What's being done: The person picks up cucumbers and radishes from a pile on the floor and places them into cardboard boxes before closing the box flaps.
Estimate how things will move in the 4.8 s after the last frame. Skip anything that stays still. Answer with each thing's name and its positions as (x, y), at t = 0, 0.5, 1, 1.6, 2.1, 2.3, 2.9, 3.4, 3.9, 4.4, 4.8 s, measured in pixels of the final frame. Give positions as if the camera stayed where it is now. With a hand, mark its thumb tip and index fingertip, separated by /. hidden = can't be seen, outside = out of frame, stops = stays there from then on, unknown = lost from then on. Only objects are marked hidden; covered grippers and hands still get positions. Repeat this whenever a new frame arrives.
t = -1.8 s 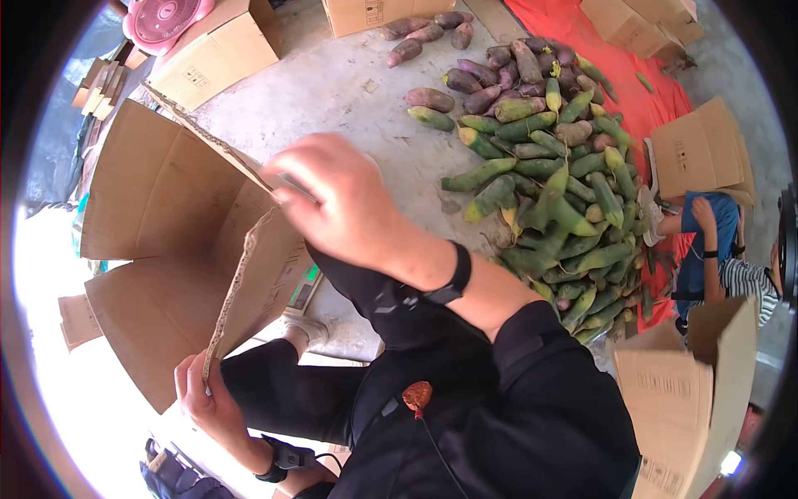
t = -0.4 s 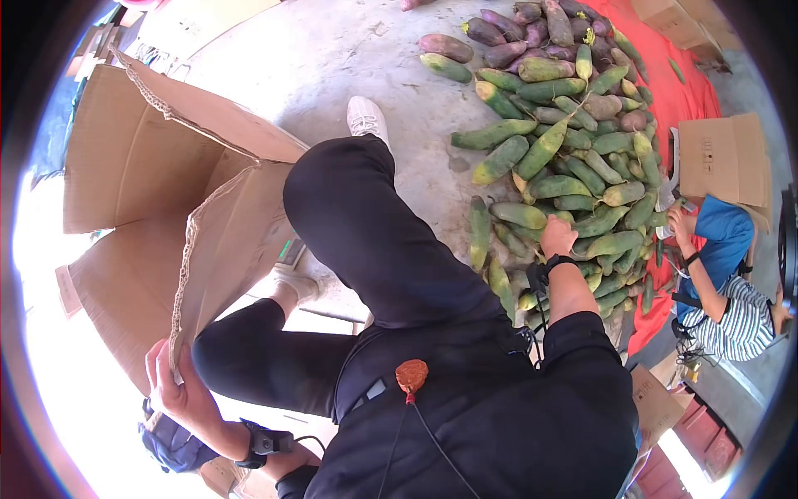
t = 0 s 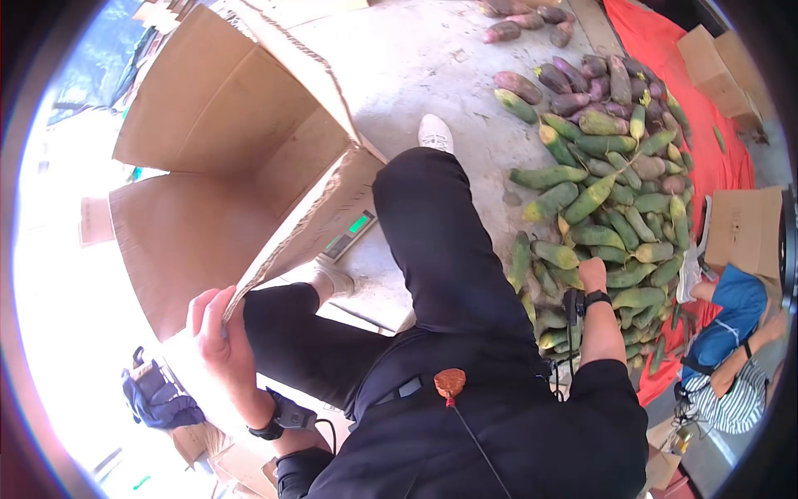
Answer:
open cardboard box: (243, 181) (227, 186) (243, 197) (262, 173) (243, 161) (228, 162) (232, 180) (251, 169) (262, 154) (251, 151) (231, 156)
green radish with curled root: hidden (524, 112) (295, 163) (333, 153) stops
dark green radish: (520, 259) (520, 259) (520, 259) (520, 259) (517, 236) (538, 167) (199, 174) hidden hidden hidden (347, 154)
long tapered green radish: (591, 198) (591, 198) (591, 198) (591, 198) (591, 198) (591, 198) (591, 198) (591, 198) (600, 189) (594, 186) (572, 110)
right hand: (580, 263)/(582, 266) (639, 145)/(605, 117) (326, 128)/(335, 120) (515, 253)/(530, 245) (515, 241)/(532, 229) (537, 166)/(560, 152) (246, 199)/(232, 135) (512, 124)/(524, 110) (579, 195)/(602, 203) (576, 194)/(588, 201) (558, 121)/(565, 99)

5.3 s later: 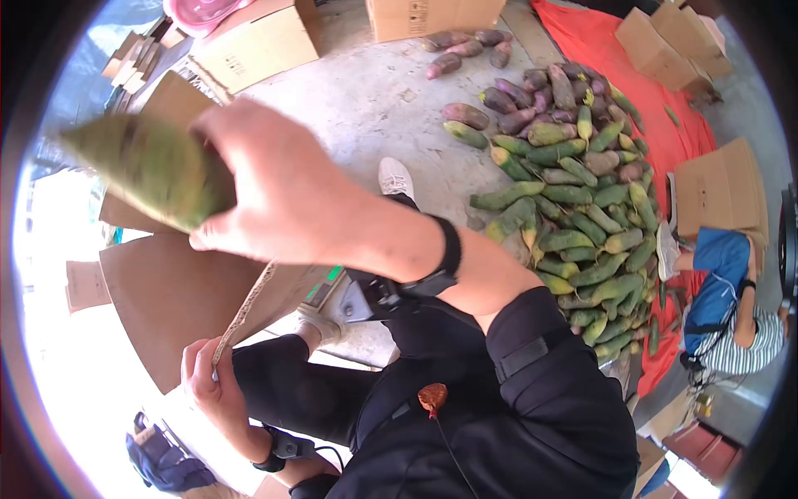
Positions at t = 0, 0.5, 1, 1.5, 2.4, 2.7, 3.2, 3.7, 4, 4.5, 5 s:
open cardboard box: (218, 237) (229, 228) (235, 213) (217, 214) (212, 249) (220, 236) (232, 227) (233, 225) (237, 222) (236, 220) (216, 226)
long tapered green radish: (150, 168) (278, 212) stops
thick green radish with yellow tip: (511, 218) (511, 218) (513, 216) (511, 221) (144, 128) (189, 255) (258, 230) stops
long light green radish: hidden hidden hidden hidden hidden hidden hidden hidden (556, 213) (552, 200) (530, 206)
right hand: (212, 223)/(205, 145) (407, 147)/(410, 134) (496, 216)/(515, 223) (501, 216)/(508, 223) (211, 205)/(216, 120) (232, 240)/(222, 207) (392, 170)/(390, 160) (500, 238)/(498, 230) (531, 261)/(528, 248) (548, 233)/(562, 214) (534, 214)/(530, 220)

